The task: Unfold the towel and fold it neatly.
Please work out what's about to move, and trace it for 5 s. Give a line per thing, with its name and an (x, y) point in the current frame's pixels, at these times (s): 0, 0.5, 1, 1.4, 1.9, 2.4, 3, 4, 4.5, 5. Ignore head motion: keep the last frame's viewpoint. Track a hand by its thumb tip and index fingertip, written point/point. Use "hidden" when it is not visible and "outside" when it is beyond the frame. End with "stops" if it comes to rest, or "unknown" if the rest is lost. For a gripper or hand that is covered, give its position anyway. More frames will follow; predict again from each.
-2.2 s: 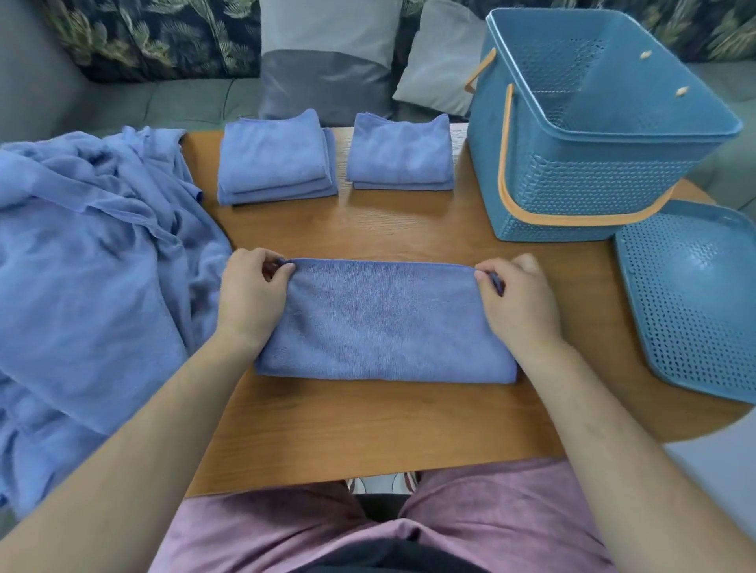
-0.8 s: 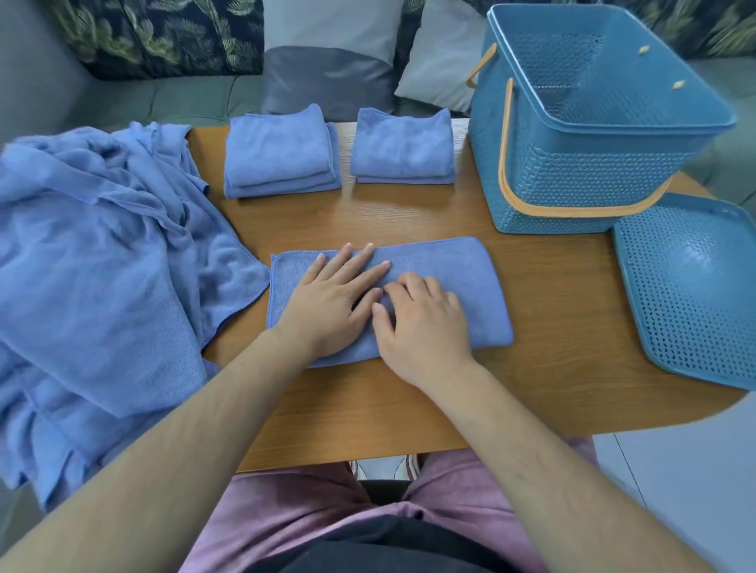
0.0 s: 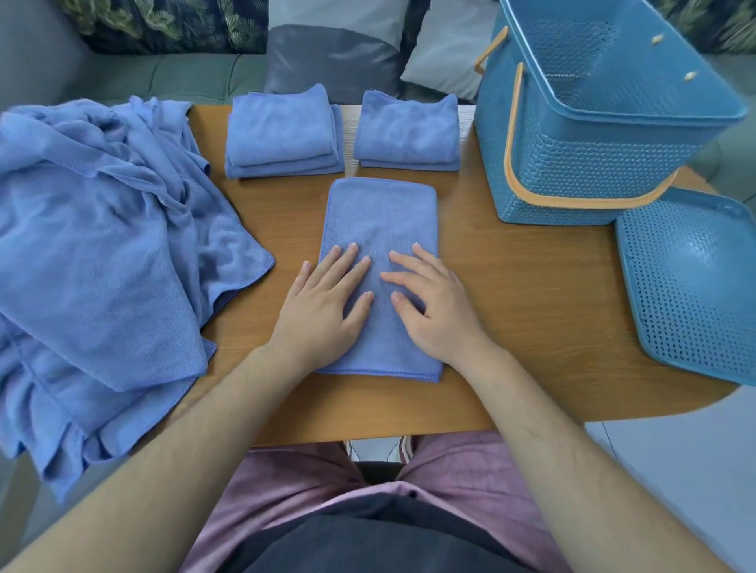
blue microfiber towel: (379, 278) (379, 276) (378, 266) (385, 266) (391, 288) (397, 279) (395, 284) (413, 117) stops
left hand: (368, 293)/(365, 255) (365, 337)/(375, 312) (362, 332)/(368, 318) (339, 328)/(346, 315) (345, 252)/(346, 253) (398, 275)/(396, 248) (391, 288)/(361, 253) (406, 125)/(401, 107) (379, 124)/(382, 113) (95, 172)/(83, 156)
right hand: (396, 295)/(384, 277) (444, 333)/(415, 329) (424, 340)/(418, 324) (446, 315)/(432, 313) (450, 255)/(448, 270) (428, 263)/(429, 240) (410, 295)/(432, 270) (415, 127)/(420, 108) (388, 138)/(387, 108) (128, 180)/(126, 159)

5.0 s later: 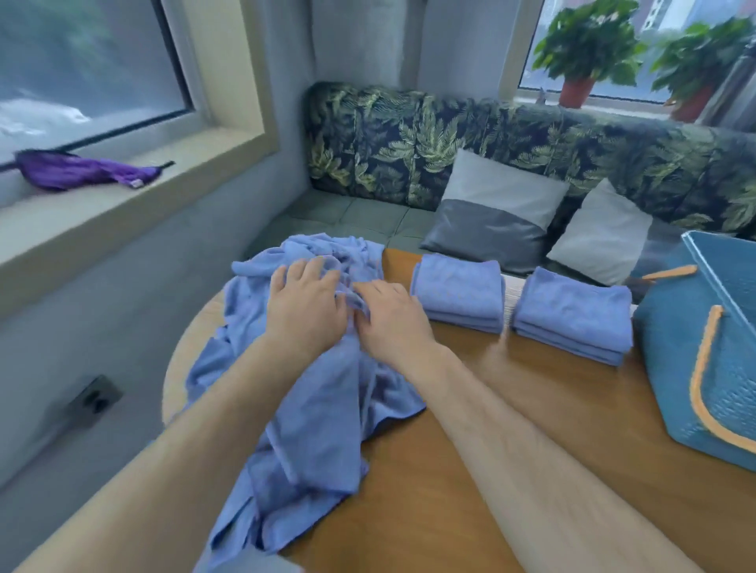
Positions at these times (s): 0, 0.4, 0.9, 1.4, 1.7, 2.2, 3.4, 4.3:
blue microfiber towel: (325, 366) (311, 372) (366, 364) (399, 392) (463, 408) (539, 468) (523, 455) (594, 344)
left hand: (337, 298)/(330, 283) (317, 317)/(311, 296) (385, 318)/(378, 330) (403, 360)/(410, 349) (499, 388)/(512, 388) (534, 380)/(523, 382) (504, 319)/(483, 314) (471, 152)/(488, 131)
right hand: (356, 310)/(357, 292) (346, 313)/(349, 313) (423, 314)/(419, 311) (442, 356)/(452, 378) (578, 374)/(571, 385) (667, 437)/(670, 442) (695, 403)/(667, 438) outside

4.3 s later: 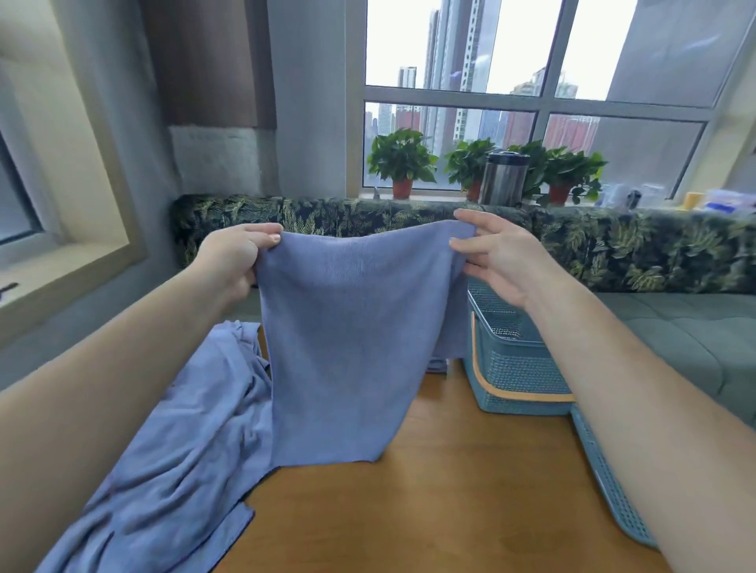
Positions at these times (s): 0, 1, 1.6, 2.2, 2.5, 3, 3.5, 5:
blue microfiber towel: (352, 337) (365, 354) (375, 311) (386, 375) (385, 412) (386, 422) (386, 440) (390, 510)
left hand: (279, 243)/(286, 230) (278, 241)/(279, 218) (291, 206)/(294, 212) (300, 370)/(302, 374) (309, 426)/(308, 430) (307, 426)/(300, 459) (380, 457)/(370, 426) (410, 440)/(408, 424)
right hand: (450, 244)/(451, 220) (482, 266)/(473, 254) (470, 222)/(470, 225) (470, 380)/(468, 384) (467, 442)/(465, 446) (474, 442)/(467, 460) (393, 462)/(401, 428) (437, 402)/(437, 391)

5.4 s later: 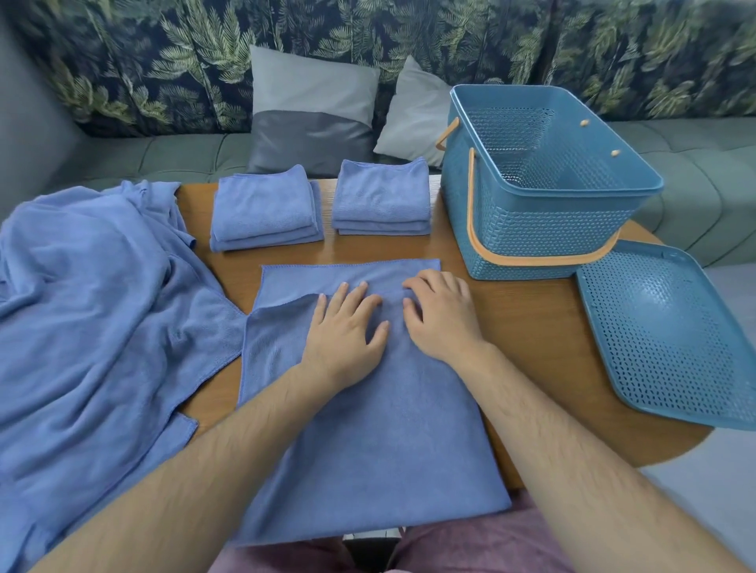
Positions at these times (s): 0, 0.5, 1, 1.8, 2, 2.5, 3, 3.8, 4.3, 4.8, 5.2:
blue microfiber towel: (369, 402) (358, 399) (363, 394) (363, 398) (361, 394) (347, 340) (364, 342) (358, 334) (344, 201) (355, 282) (366, 371)
left hand: (381, 322)/(377, 300) (281, 305)/(267, 305) (269, 297)/(269, 292) (269, 296)/(268, 294) (261, 290)/(264, 289) (210, 217)/(209, 214) (237, 269)/(246, 274) (236, 244)/(225, 231) (174, 66)/(162, 59) (225, 285)/(215, 288) (254, 361)/(244, 367)
right hand: (410, 300)/(409, 290) (421, 288)/(418, 285) (427, 290)/(426, 286) (429, 283)/(429, 281) (437, 278)/(431, 279) (462, 213)/(465, 210) (462, 253)/(468, 248) (478, 239)/(486, 235) (510, 61)/(501, 57) (493, 281)/(491, 284) (491, 352)/(487, 356)

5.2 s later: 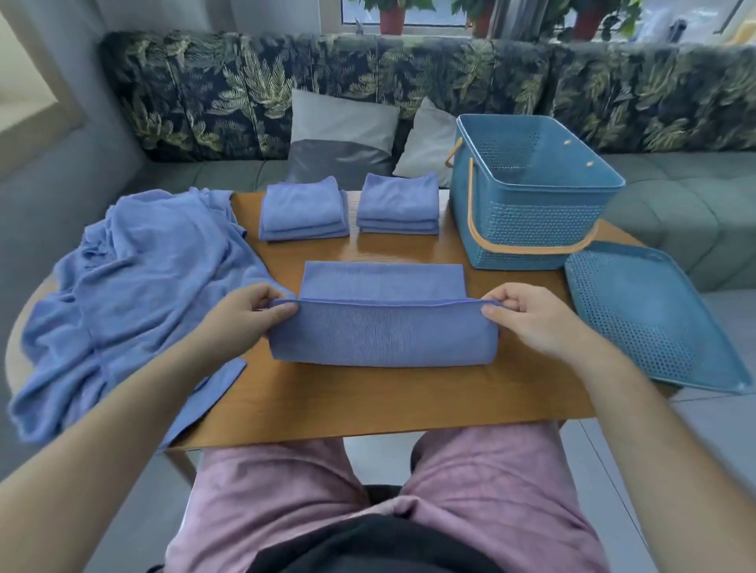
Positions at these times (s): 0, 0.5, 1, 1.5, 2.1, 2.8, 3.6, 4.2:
blue microfiber towel: (383, 319) (382, 302) (384, 300) (381, 297) (382, 293) (368, 306) (366, 296) (370, 289)
left hand: (297, 305)/(289, 311) (311, 255)/(307, 262) (320, 258)/(307, 261) (377, 284)/(378, 266) (373, 285)/(380, 274) (353, 321)/(360, 296) (344, 377)/(341, 341) (338, 349)/(335, 322)
right hand: (483, 310)/(480, 313) (458, 267)/(459, 272) (456, 266)/(462, 273) (390, 285)/(397, 267) (382, 301)/(388, 296) (398, 325)/(388, 309) (410, 345)/(401, 332) (416, 333)/(411, 312)

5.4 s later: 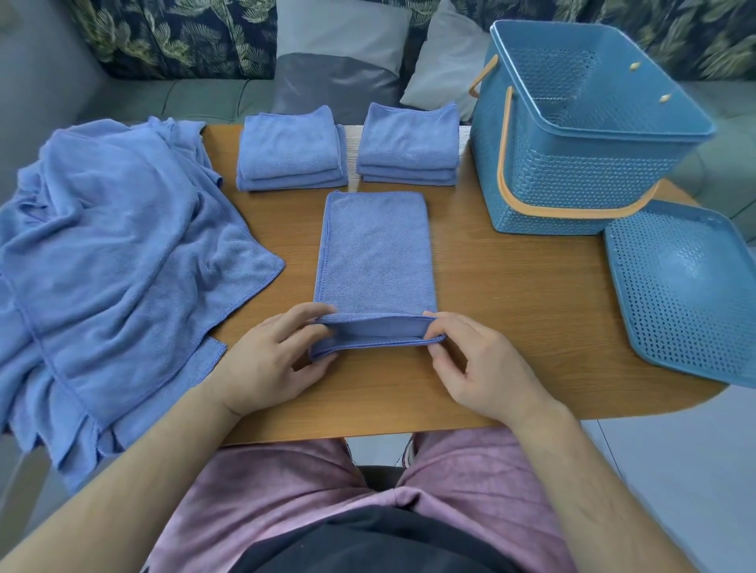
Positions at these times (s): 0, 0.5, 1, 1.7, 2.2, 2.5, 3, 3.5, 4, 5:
blue microfiber towel: (376, 272) (375, 300) (370, 276) (370, 277) (372, 276) (377, 265) (391, 148) (408, 124) stops
left hand: (332, 349)/(323, 334) (329, 310)/(325, 313) (328, 230)/(324, 230) (367, 268)/(361, 236) (356, 270)/(332, 245) (347, 254)/(339, 220) (353, 145)/(355, 109) (394, 111)/(391, 99) (392, 133)/(390, 136) (120, 206)/(125, 209)
right hand: (438, 345)/(429, 340) (442, 322)/(440, 322) (415, 230)/(412, 230) (387, 263)/(390, 236) (397, 271)/(410, 247) (409, 260)/(418, 225) (423, 150)/(430, 121) (425, 115)/(430, 83) (410, 137)/(411, 129) (172, 200)/(185, 185)

